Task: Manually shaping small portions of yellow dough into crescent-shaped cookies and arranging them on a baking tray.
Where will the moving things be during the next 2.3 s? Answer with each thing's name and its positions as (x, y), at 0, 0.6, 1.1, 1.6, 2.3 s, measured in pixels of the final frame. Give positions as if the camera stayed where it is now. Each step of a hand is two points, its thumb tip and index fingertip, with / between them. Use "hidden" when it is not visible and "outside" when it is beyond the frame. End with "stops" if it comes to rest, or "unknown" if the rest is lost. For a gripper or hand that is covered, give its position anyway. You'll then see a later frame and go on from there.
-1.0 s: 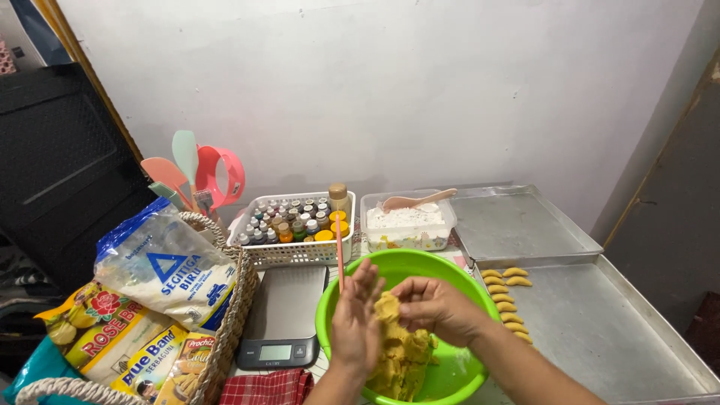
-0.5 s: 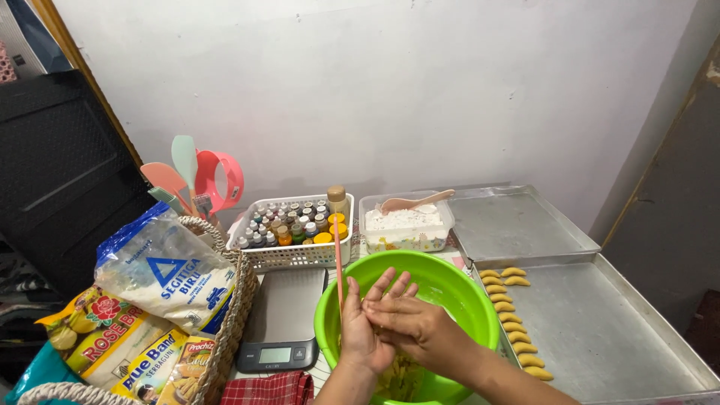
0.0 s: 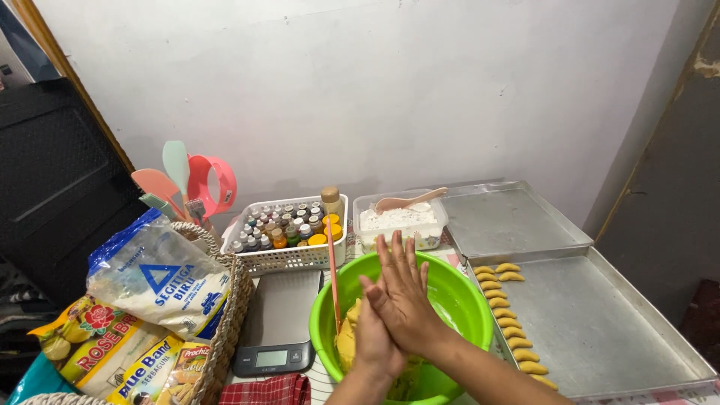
left hand: (338, 276)/(373, 255) (355, 277)/(400, 242) (331, 284)/(370, 235) (328, 303)/(367, 251) (330, 287)/(372, 273)
right hand: (368, 284)/(379, 236) (379, 263)/(398, 205) (395, 262)/(419, 203) (373, 268)/(399, 208) (357, 277)/(372, 238)

